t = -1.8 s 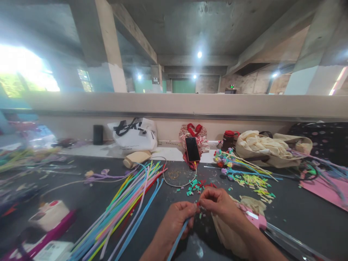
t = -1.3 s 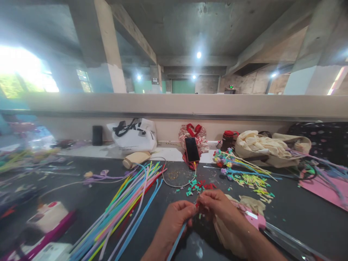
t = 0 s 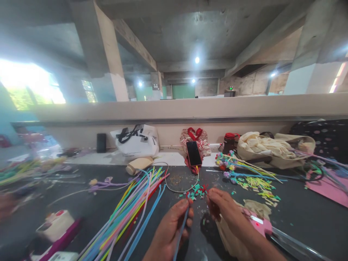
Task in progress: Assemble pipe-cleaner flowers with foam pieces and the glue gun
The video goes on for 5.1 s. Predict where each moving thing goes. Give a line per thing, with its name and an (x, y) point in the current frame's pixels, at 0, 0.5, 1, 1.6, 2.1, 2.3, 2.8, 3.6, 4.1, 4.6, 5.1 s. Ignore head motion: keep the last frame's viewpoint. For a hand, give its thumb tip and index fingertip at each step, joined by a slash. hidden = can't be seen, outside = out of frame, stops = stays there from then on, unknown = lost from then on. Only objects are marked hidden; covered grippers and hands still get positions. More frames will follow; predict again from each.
light blue pipe cleaner: (182, 228) (185, 234) (184, 235) (184, 230) (192, 230) (193, 238) (186, 228) (180, 232) (180, 232) (180, 231) (181, 234)
left hand: (189, 202)/(192, 203) (197, 209)/(200, 215) (197, 209)/(199, 215) (188, 201)/(191, 203) (191, 200)/(199, 205) (195, 205)/(197, 209) (189, 198)/(189, 206) (193, 200)/(195, 206) (192, 202)/(192, 208) (194, 202)/(194, 209) (197, 207)/(194, 216)
right hand: (208, 192)/(211, 208) (203, 206)/(197, 197) (203, 211)/(195, 199) (201, 200)/(202, 206) (188, 218)/(193, 231) (188, 223)/(192, 236) (205, 197)/(211, 211) (222, 189)/(219, 191) (199, 203)/(199, 203) (198, 205)/(198, 205) (202, 202)/(198, 206)

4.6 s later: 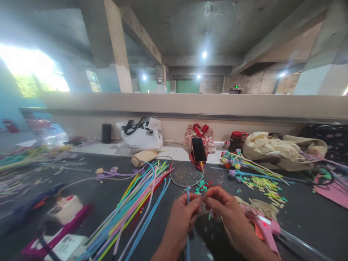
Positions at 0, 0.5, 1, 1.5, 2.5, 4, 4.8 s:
light blue pipe cleaner: (188, 225) (190, 228) (190, 228) (188, 228) (190, 231) (190, 230) (214, 216)
small red foam piece: (203, 196) (207, 200) (205, 202) (206, 206) (207, 214) (205, 206) (230, 222)
left hand: (203, 197)/(201, 204) (205, 202)/(202, 211) (203, 196)/(206, 211) (205, 203)/(202, 208) (207, 213)/(201, 217) (203, 199)/(205, 213) (230, 223)/(228, 229)
right hand: (207, 200)/(206, 200) (211, 198)/(206, 201) (208, 203)/(208, 210) (209, 200)/(209, 210) (209, 214)/(211, 216) (207, 205)/(207, 211) (271, 248)/outside

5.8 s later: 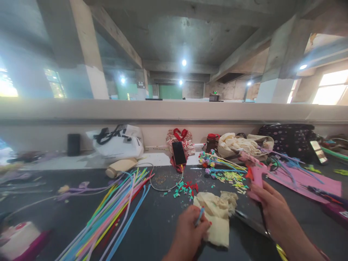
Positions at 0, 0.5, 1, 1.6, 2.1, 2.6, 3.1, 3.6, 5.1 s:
light blue pipe cleaner: (199, 219) (171, 219) (174, 205) (174, 206) (174, 206) (174, 206) (170, 224) (170, 228) (177, 236)
pink hot glue gun: (230, 190) (213, 186) (209, 196) (206, 197) (206, 198) (204, 200) (223, 205) hidden (224, 204)
beige cloth: (216, 217) (198, 212) stops
small red foam piece: hidden hidden hidden hidden hidden hidden (186, 205) (187, 208) (188, 213)
left hand: (207, 223)/(206, 228) (184, 201)/(181, 210) (180, 208)/(182, 212) (181, 208)/(183, 213) (181, 208)/(184, 213) (182, 207)/(184, 213) (184, 202)/(183, 209) (187, 207)/(185, 210) (187, 228)/(193, 237)

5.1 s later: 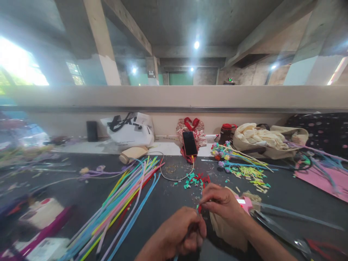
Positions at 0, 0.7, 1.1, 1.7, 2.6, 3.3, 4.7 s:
light blue pipe cleaner: (188, 232) (198, 215) (196, 206) (196, 208) (197, 217) (197, 208) (198, 213)
small red foam piece: (200, 209) (200, 206) (196, 200) (197, 202) hidden hidden (202, 209)
left hand: (198, 224)/(205, 236) (201, 214)/(205, 235) (198, 204)/(202, 223) (200, 208)/(203, 222) (206, 224)/(209, 231) (201, 204)/(200, 211) (201, 216)/(199, 219)
right hand: (203, 207)/(200, 208) (207, 200)/(201, 196) (204, 204)/(202, 203) (201, 206)/(200, 208) (201, 209)/(202, 206) (200, 207)/(201, 203) (206, 212)/(203, 210)

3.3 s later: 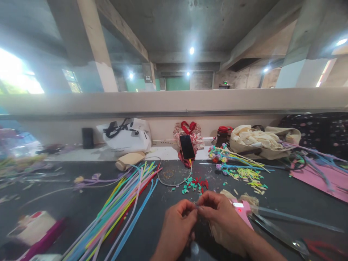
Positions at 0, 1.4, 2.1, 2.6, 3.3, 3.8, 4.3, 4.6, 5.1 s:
light blue pipe cleaner: (195, 214) (196, 219) (180, 238) (185, 238) (196, 215) (181, 234) (183, 237) (180, 236) (179, 232)
small red foam piece: hidden (200, 214) (198, 209) hidden hidden (196, 204) (196, 205) (197, 205) (192, 201)
left hand: (198, 209)/(198, 216) (199, 222)/(197, 225) (194, 215)/(192, 222) (197, 220)/(196, 227) (200, 213)/(200, 218) (195, 209)/(196, 217) (199, 211)/(196, 219) (196, 211)/(197, 217) (192, 204)/(193, 208)
right hand: (197, 213)/(198, 208) (204, 217)/(201, 215) (202, 210)/(195, 199) (200, 221)/(200, 216) (200, 213)/(199, 210) (200, 208)/(196, 197) (198, 212)/(195, 210) (203, 207)/(195, 195) (205, 197)/(199, 191)

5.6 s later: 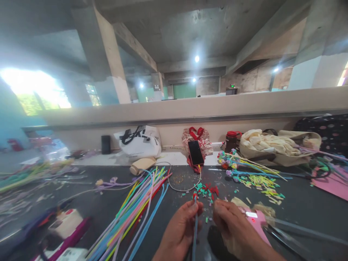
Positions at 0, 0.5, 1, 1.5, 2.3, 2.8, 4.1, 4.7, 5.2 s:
light blue pipe cleaner: (196, 229) (213, 231) (216, 236) (217, 242) (221, 233) (221, 234) (207, 228) (207, 230) (202, 231)
small red foam piece: (195, 196) (201, 196) (199, 202) (201, 204) hidden hidden hidden hidden hidden
left hand: (197, 207)/(196, 204) (195, 203)/(201, 204) (198, 204)/(201, 205) (204, 211)/(206, 218) (206, 211)/(208, 215) (206, 208)/(208, 219) (203, 206)/(203, 209) (197, 202)/(194, 220) (199, 202)/(200, 212)

